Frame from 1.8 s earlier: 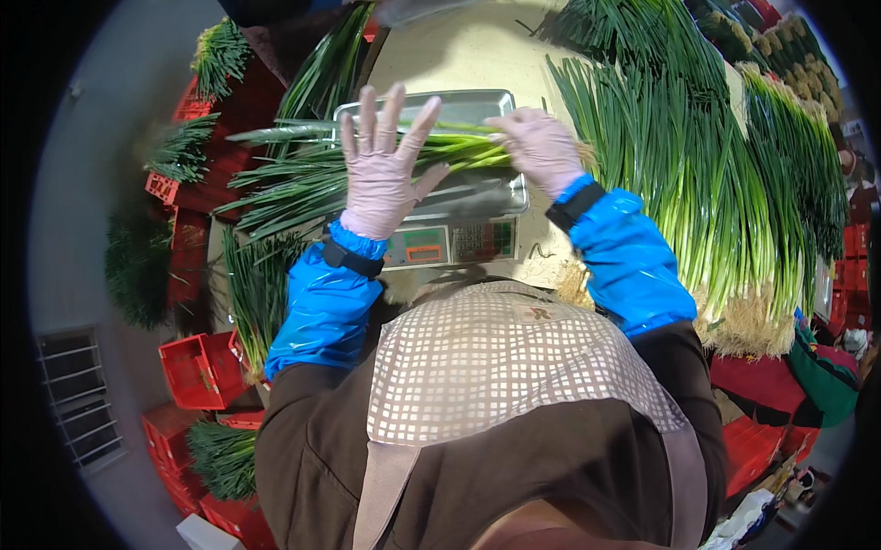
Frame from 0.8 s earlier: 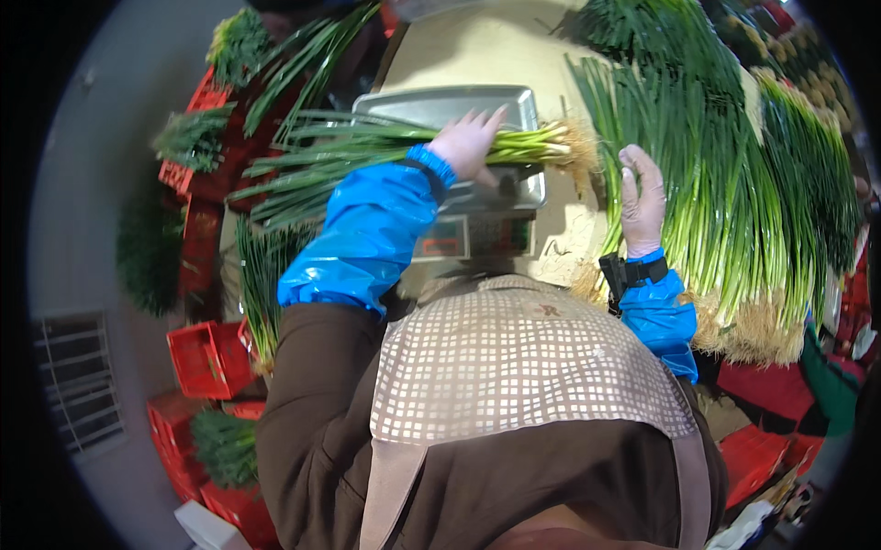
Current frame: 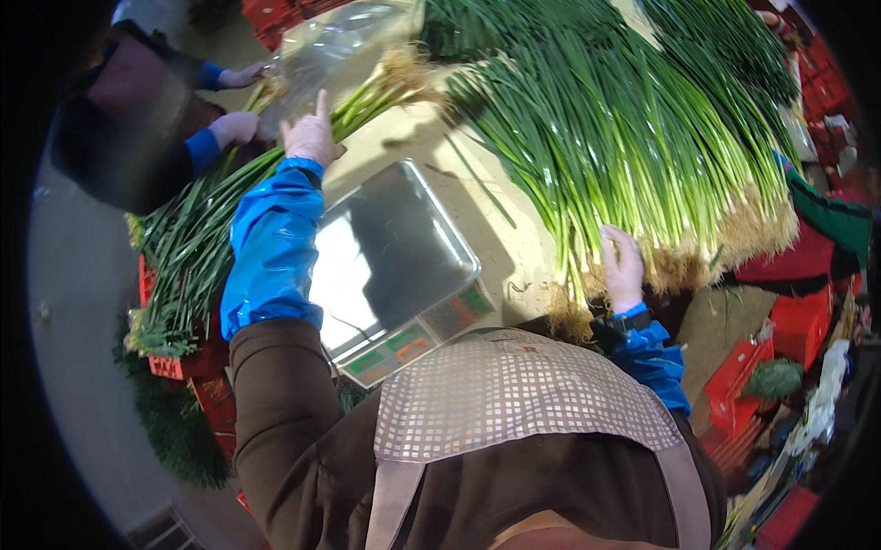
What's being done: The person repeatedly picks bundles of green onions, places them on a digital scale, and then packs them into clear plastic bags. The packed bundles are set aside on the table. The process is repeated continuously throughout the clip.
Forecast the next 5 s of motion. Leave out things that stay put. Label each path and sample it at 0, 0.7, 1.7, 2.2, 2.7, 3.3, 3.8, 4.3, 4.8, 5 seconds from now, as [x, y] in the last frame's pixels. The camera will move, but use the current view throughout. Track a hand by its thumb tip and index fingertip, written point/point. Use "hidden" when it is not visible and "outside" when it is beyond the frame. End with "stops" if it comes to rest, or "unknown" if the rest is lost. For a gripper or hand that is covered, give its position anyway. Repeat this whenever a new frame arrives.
bunch of green onions: [282, 155] [313, 159] stops
bunch of green onions: hidden [516, 168] [518, 196] [509, 196] [503, 188] [481, 191] [489, 194] [498, 185] [501, 189] [504, 178]
small handful of green onions: hidden hidden hidden hidden hidden [752, 130] [738, 120] [651, 140] hidden hidden
left hand: [338, 151]/[322, 97] [471, 322]/[462, 255] [537, 255]/[538, 255] [538, 260]/[545, 245] [534, 242]/[533, 239] [516, 249]/[510, 244] [527, 252]/[520, 246] [535, 245]/[530, 237] [524, 252]/[514, 237] [531, 245]/[516, 239]
right hand: [605, 242]/[608, 231] [553, 250]/[562, 243] [559, 286]/[548, 284] [555, 265]/[544, 262] [552, 265]/[554, 273] [768, 174]/[790, 169] [749, 171]/[758, 171] [640, 206]/[631, 192] [535, 256]/[535, 247] [531, 267]/[544, 248]

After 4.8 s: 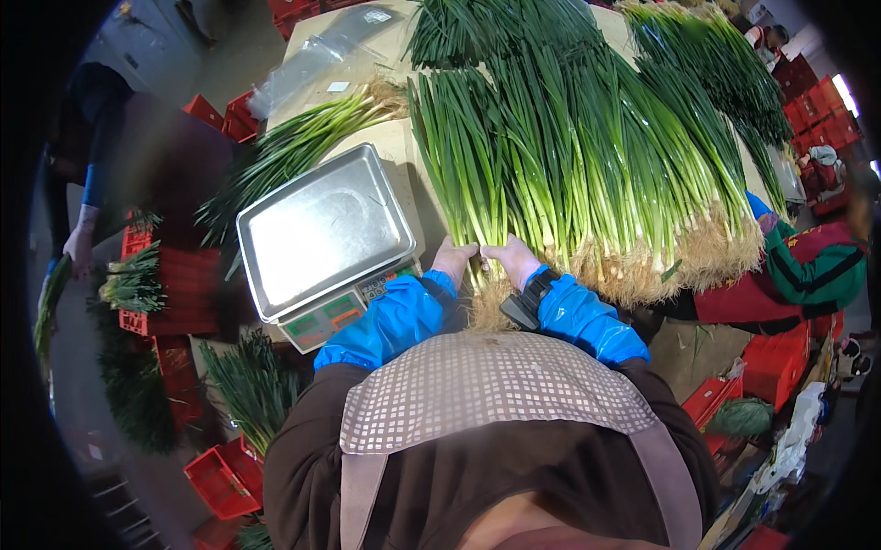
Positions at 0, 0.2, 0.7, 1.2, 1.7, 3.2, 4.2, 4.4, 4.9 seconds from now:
bunch of green onions: [461, 186] [464, 176] [448, 179] [452, 156] [448, 145] [313, 234] [318, 225] stops
left hand: [474, 246]/[467, 233] [480, 239]/[469, 234] [476, 245]/[482, 231] [483, 230]/[479, 213] [482, 231]/[472, 196] [355, 237]/[342, 207] [315, 283]/[285, 251] [287, 298]/[259, 277] [236, 320]/[220, 312]
right hand: [481, 249]/[485, 242] [477, 259]/[493, 244] [489, 246]/[489, 226] [470, 269]/[459, 265] [476, 255]/[473, 252] [404, 193]/[398, 144] [395, 378]/[343, 382] [431, 300]/[373, 293] [500, 247]/[495, 220]

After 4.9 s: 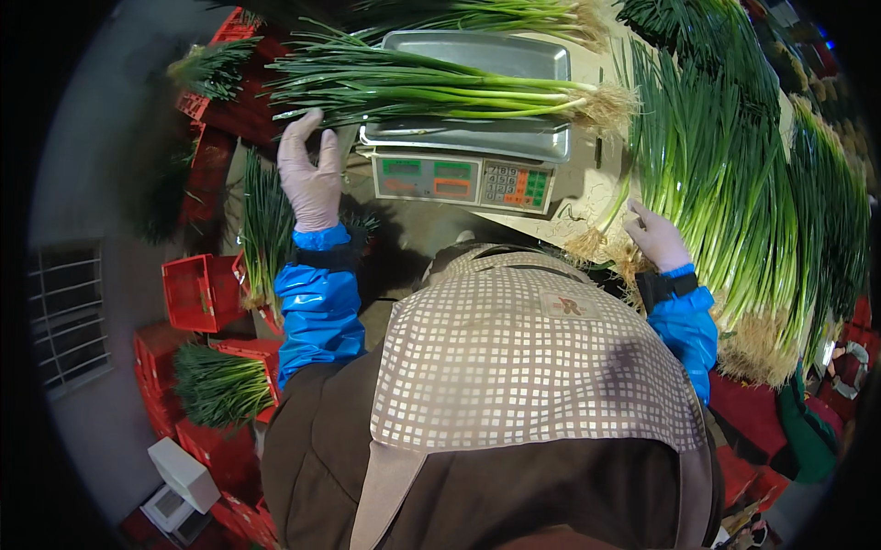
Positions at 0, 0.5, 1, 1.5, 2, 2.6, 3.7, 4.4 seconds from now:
bunch of green onions: [447, 94] [446, 90] [450, 35] [520, 5] [514, 19] [524, 19] stops
bunch of green onions: hidden hidden hidden hidden hidden [669, 96] [685, 169] [690, 179]
left hand: [331, 133]/[319, 115] [479, 124]/[511, 64] [486, 35]/[511, 24] [553, 27]/[567, 32] [531, 54]/[576, 44] [546, 46]/outside [652, 221]/[648, 216] [657, 204]/[655, 217]
right hand: [625, 224]/[632, 199] [595, 215]/[613, 188] [580, 232]/[616, 207] [566, 237]/[609, 215] [567, 238]/[609, 219] [618, 227]/[632, 196] [651, 240]/[647, 231] [641, 230]/[622, 223]

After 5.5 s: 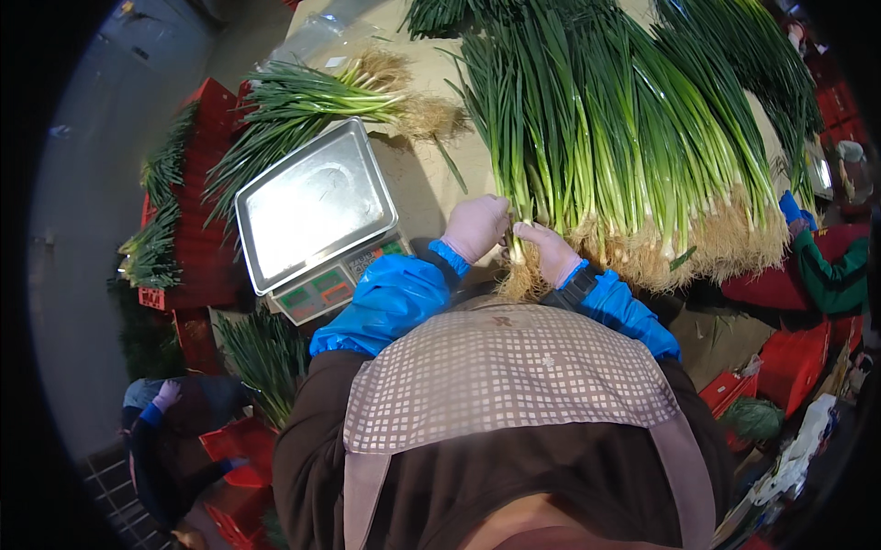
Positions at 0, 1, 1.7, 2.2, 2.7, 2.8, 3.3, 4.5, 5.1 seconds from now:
bunch of green onions: [507, 151] [517, 142] [502, 146] [509, 149] [508, 179] [503, 167] [488, 164] [490, 172] [510, 119]
wilted onion leaf: hidden [517, 258] [469, 256] hidden hidden hidden hidden hidden hidden
left hand: [511, 216]/[498, 217] [513, 261]/[506, 230] [468, 260]/[473, 268] [368, 355]/[366, 331] [496, 240]/[497, 266] [516, 222]/[527, 238] [499, 225]/[503, 223] [506, 225]/[511, 227] [539, 167]/[547, 174]
right hand: [517, 223]/[504, 221] [509, 179]/[497, 184] [479, 190]/[480, 189] [500, 181]/[495, 188] [519, 264]/[501, 273] [512, 262]/[493, 272] [637, 197]/[655, 184] [535, 272]/[519, 272] [521, 255]/[521, 235]

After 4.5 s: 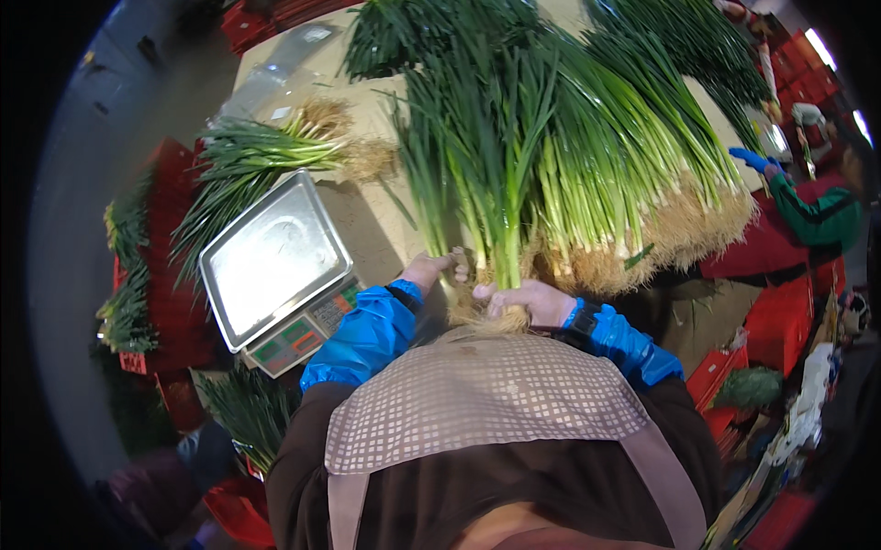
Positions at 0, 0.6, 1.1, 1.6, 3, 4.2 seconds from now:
bunch of green onions: [434, 206] [471, 143] [260, 271] [271, 279] [257, 325] [274, 279]
clear plastic bag: hidden [256, 96] [256, 96] [256, 96] [273, 90] [453, 165]
left hand: [459, 254]/[464, 255] [476, 195]/[488, 199] [189, 323]/[192, 297] [291, 291]/[268, 239] [292, 295]/[299, 258] [288, 273]/[284, 231]
right hand: [491, 295]/[476, 297] [473, 282]/[471, 262] [370, 231]/[336, 218] [370, 229]/[326, 212] [286, 78]/[289, 78] [484, 197]/[473, 190]

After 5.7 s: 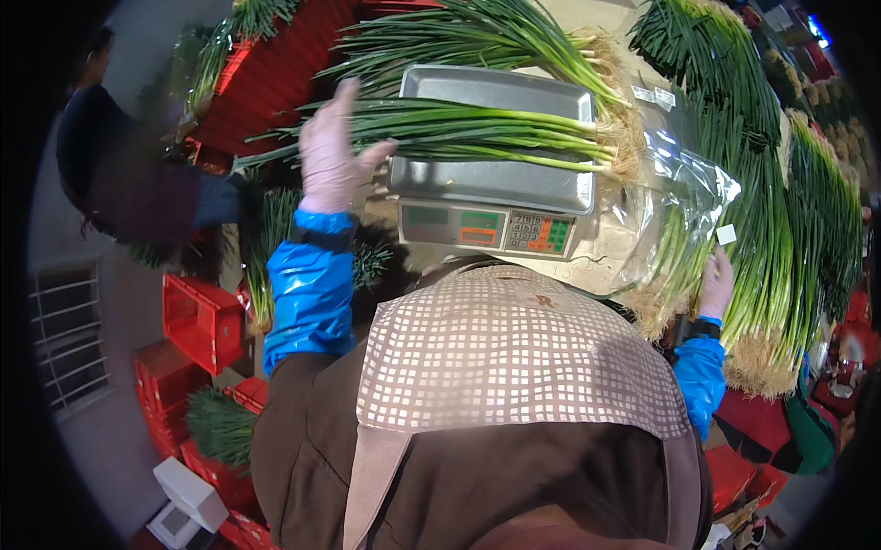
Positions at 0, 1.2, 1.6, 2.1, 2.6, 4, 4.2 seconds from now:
single green onion: hidden [749, 265] [741, 267] [762, 270] [522, 120] [469, 145] [469, 145]
left hand: [380, 144]/[354, 85] [293, 171]/[291, 153] [327, 171]/[328, 153] [357, 166]/[359, 148] [546, 149]/[547, 99] [360, 126]/[311, 78] [242, 124]/[203, 105]
right hand: [705, 263]/[716, 250] [732, 310]/[738, 312] [720, 319]/[728, 325] [745, 319]/[746, 303] [654, 218]/[649, 167] [746, 300]/[761, 301] [725, 226]/[737, 206]

